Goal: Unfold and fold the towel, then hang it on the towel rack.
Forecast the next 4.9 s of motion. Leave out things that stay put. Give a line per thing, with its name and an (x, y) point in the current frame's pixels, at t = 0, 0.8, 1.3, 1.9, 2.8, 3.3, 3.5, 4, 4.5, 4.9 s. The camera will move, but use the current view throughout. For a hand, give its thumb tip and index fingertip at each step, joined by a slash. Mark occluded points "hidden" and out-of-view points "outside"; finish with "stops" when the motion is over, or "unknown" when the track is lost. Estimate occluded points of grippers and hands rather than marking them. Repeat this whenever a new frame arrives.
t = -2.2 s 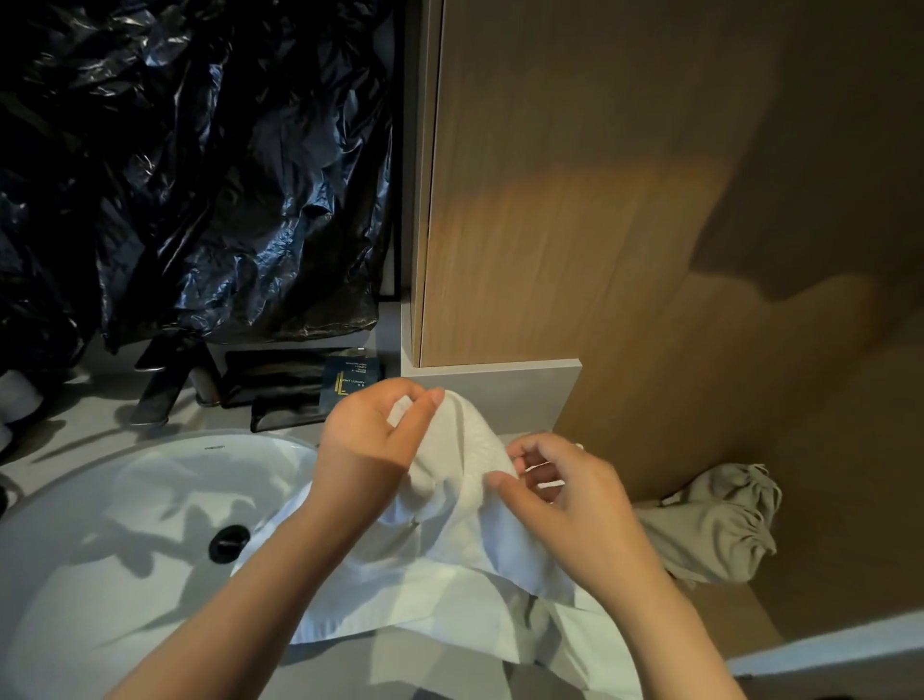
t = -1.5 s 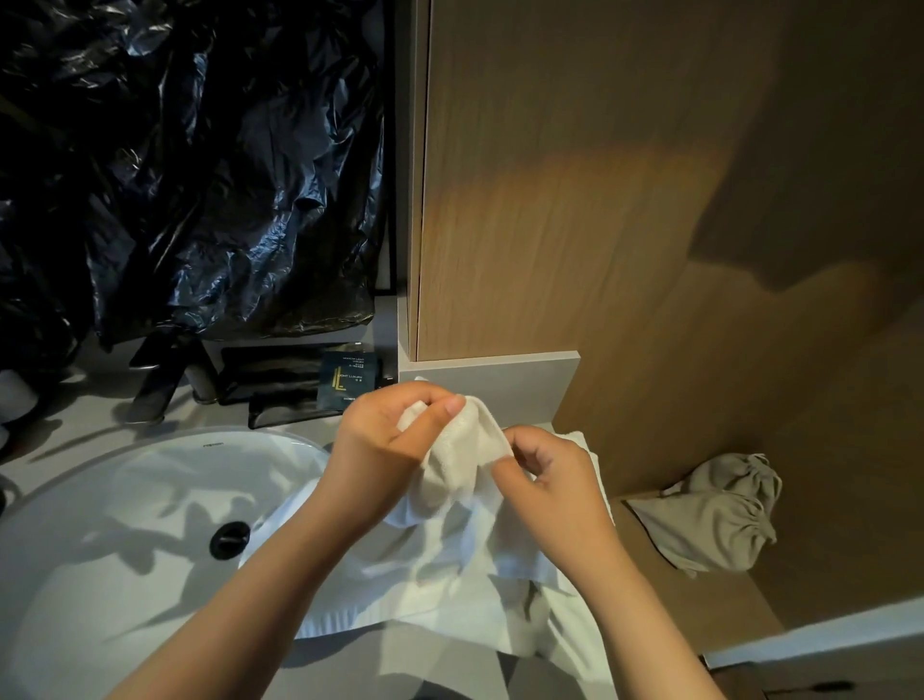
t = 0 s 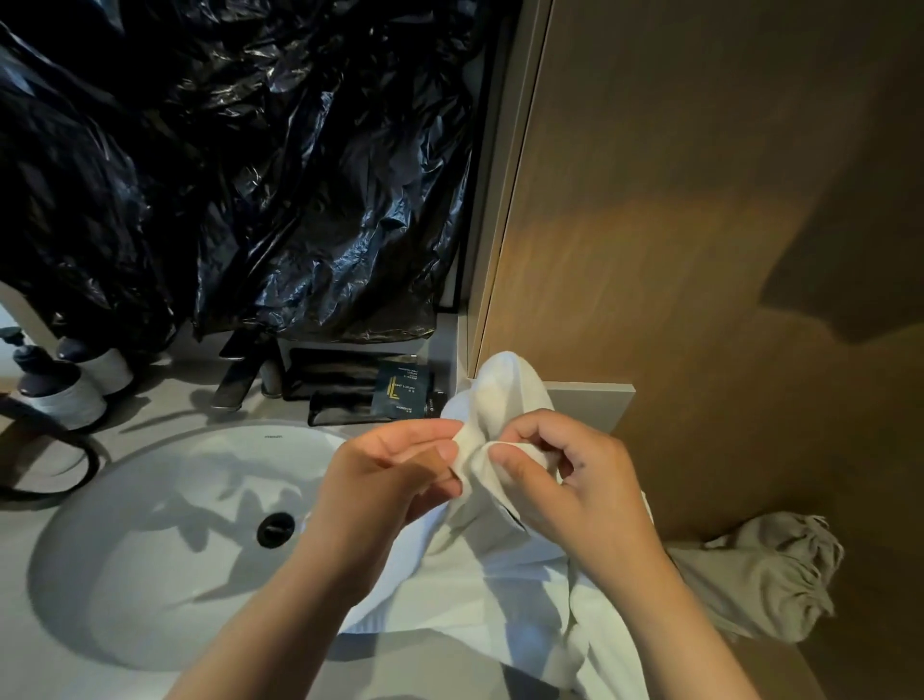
white towel: (491, 469) (495, 470) (496, 473) (476, 438) (473, 343) (464, 364) (469, 370) (492, 327) (517, 281) (506, 319)
left hand: (442, 460)/(460, 436) (474, 468)/(484, 445) (473, 471)/(486, 450) (456, 266)/(481, 235) (397, 62)/(434, 35) (360, 113)/(388, 105) (359, 141)/(385, 131) (347, 124)/(371, 112) (326, 79)/(347, 73) (335, 125)/(357, 120)
right hand: (493, 448)/(497, 459) (493, 447)/(499, 457) (488, 454)/(497, 463) (502, 311)/(500, 333) (553, 290)/(575, 323) (585, 361)/(623, 399) (607, 363)/(628, 400) (720, 261)/(716, 271) (784, 139)/(780, 157) (755, 184)/(743, 193)

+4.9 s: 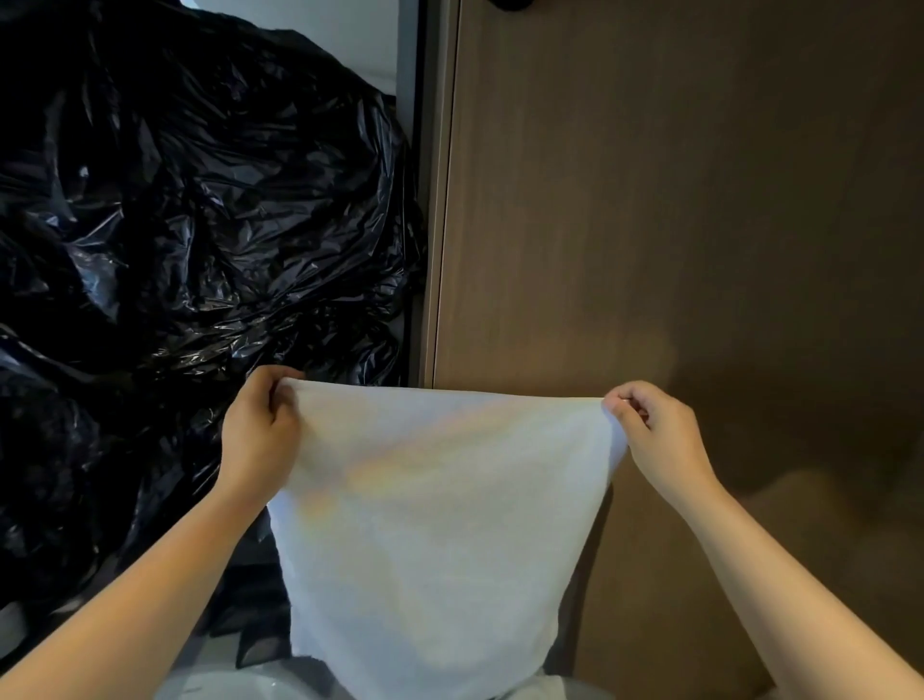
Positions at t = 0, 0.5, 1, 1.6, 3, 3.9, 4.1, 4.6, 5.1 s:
white towel: (433, 531) (440, 605) (424, 647) (434, 644) (454, 638) (505, 543) (476, 541) (475, 534) (479, 580)
left hand: (284, 384)/(301, 380) (364, 487)/(368, 503) (464, 540)/(443, 556) (404, 530)/(428, 503) (459, 567)/(442, 548) (377, 504)/(355, 545) (352, 437)/(345, 467) (332, 457)/(335, 455) (338, 497)/(344, 484)
right hand: (607, 399)/(601, 406) (541, 453)/(536, 461) (468, 484)/(468, 479) (517, 511)/(526, 471) (485, 472)/(479, 486) (606, 367)/(597, 379) (632, 346)/(623, 362) (655, 388)/(648, 401) (663, 433)/(656, 439)

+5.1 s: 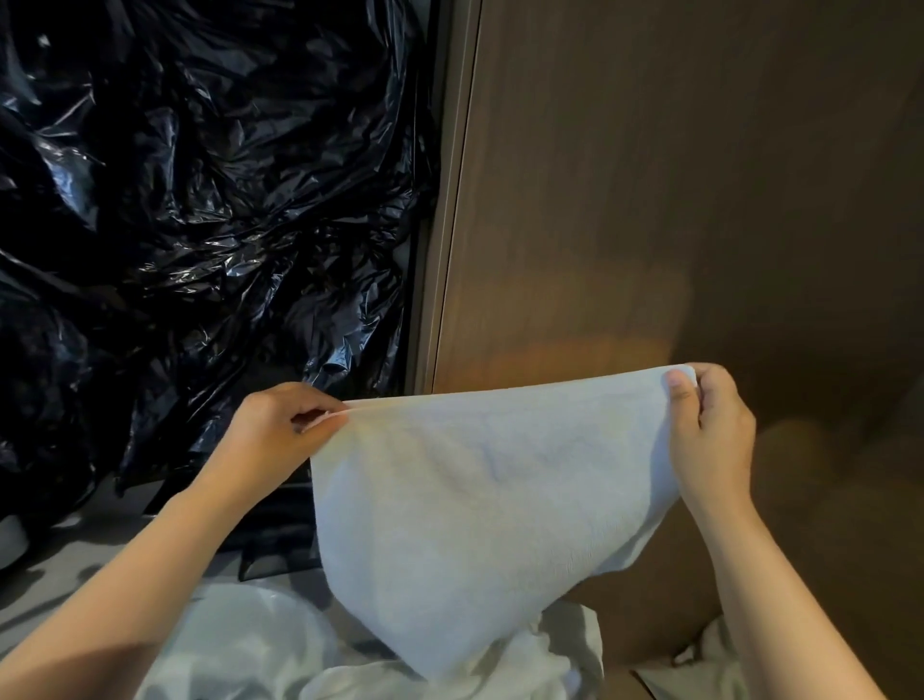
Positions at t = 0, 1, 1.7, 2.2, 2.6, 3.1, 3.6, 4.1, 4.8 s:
white towel: (484, 505) (462, 519) (453, 586) (455, 595) (486, 576) (524, 552) (547, 505) (543, 518) (543, 499)
left hand: (342, 422)/(348, 410) (314, 386)/(315, 399) (466, 462)/(486, 455) (457, 513)/(450, 494) (483, 535)/(455, 552) (448, 533)/(408, 552) (428, 505)/(385, 526) (407, 565)/(397, 523) (327, 467)/(322, 480)
right hand: (677, 371)/(668, 378) (661, 423)/(648, 430) (498, 468)/(486, 435) (484, 481)/(481, 497) (531, 441)/(531, 462) (598, 372)/(607, 407) (645, 300)/(635, 315) (635, 305)/(625, 311) (661, 319)/(652, 329)

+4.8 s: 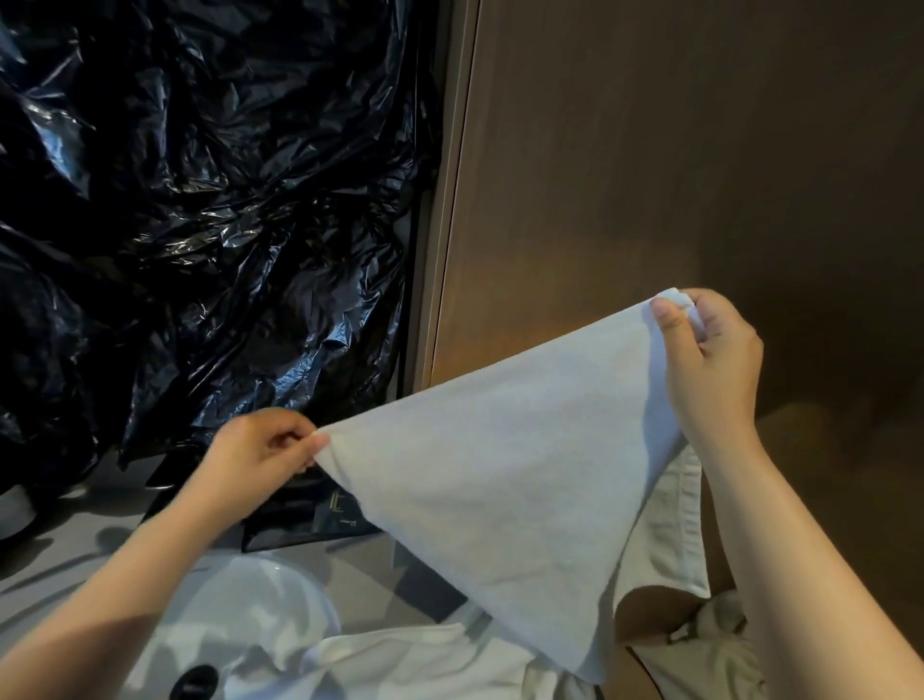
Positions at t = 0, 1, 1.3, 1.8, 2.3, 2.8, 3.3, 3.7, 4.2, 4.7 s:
white towel: (541, 476) (500, 457) (496, 470) (492, 476) (476, 449) (482, 432) (494, 428) (525, 546) (472, 624) (453, 626)
left hand: (325, 442)/(320, 454) (301, 271)/(301, 260) (305, 300)/(308, 297) (296, 313)/(303, 321) (290, 270)/(293, 272) (325, 288)/(327, 293) (339, 247)/(347, 252) (313, 258)/(322, 259) (352, 436)/(360, 441) (388, 478)/(394, 469)
right hand: (668, 294)/(659, 306) (727, 295)/(708, 321) (698, 307)/(678, 321) (689, 322)/(679, 335) (682, 299)/(678, 307) (646, 311)/(645, 326) (700, 285)/(696, 299) (780, 308)/(768, 328) (617, 460)/(623, 470) (556, 487)/(550, 470)

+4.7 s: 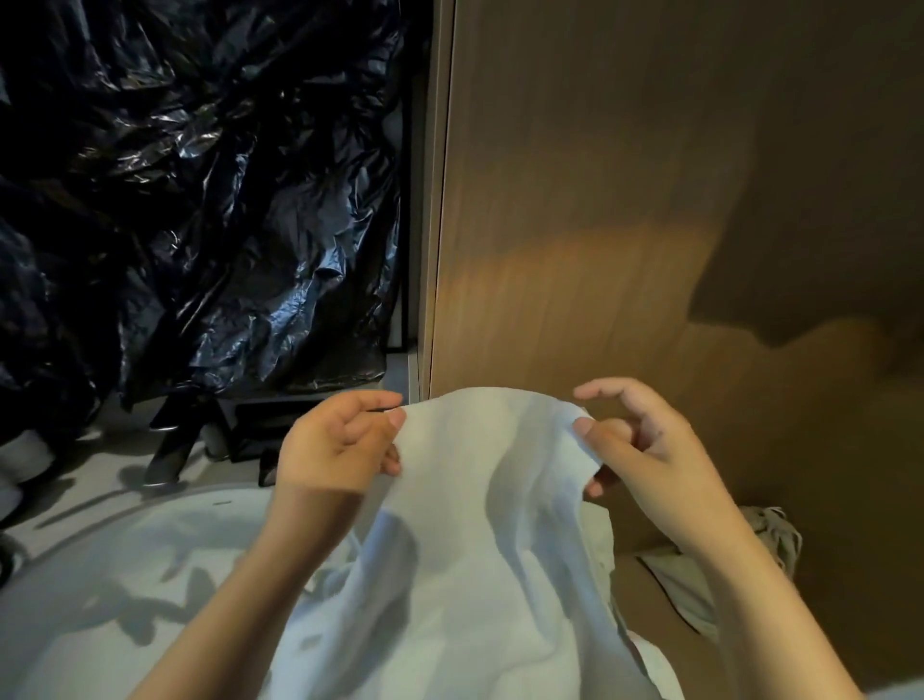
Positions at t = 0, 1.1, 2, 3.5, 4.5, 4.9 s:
white towel: (469, 563) (442, 598) (456, 594) (426, 438) (487, 468) (510, 462)
left hand: (392, 414)/(399, 405) (414, 457)/(429, 440) (442, 466)/(453, 434) (310, 249)/(299, 213) (479, 402)/(467, 374) (478, 491)/(455, 494)
right hand: (579, 419)/(572, 400) (472, 459)/(461, 449) (460, 442)/(465, 441) (526, 262)/(538, 226) (506, 251)/(525, 274) (532, 242)/(549, 264)

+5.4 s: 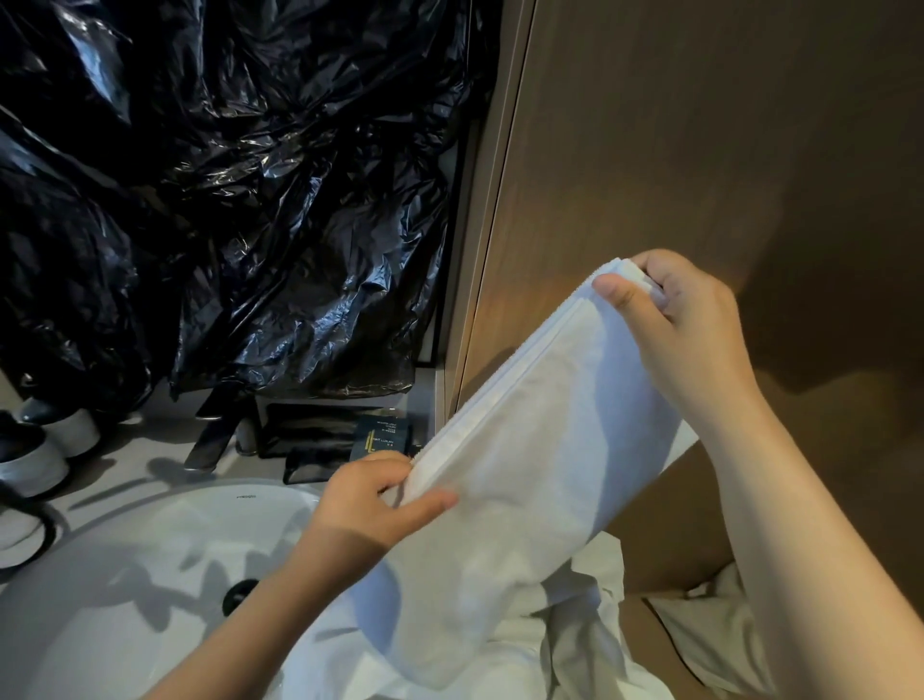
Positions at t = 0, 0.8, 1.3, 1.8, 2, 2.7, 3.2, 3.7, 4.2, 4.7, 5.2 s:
white towel: (517, 483) (515, 503) (505, 583) (482, 651) (483, 654) (479, 644) (471, 644) (472, 653) (486, 637) (496, 520) (480, 663)
left hand: (455, 496)/(403, 506) (398, 529)/(356, 556) (369, 550)/(317, 549) (369, 569)/(372, 591) (354, 570)/(335, 602) (344, 574)/(333, 604) (339, 592)/(312, 615) (357, 574)/(343, 593) (407, 563)/(390, 573) (414, 503)/(404, 491) outside
right hand: (603, 270)/(611, 296) (633, 294)/(638, 313) (628, 383)/(653, 415) (586, 524)/(600, 485) (450, 574)/(440, 556) (367, 576)/(380, 574) (443, 556)/(454, 551) (515, 533)/(523, 530) (529, 541)/(556, 541) (593, 472)/(595, 464) outside/(635, 676)

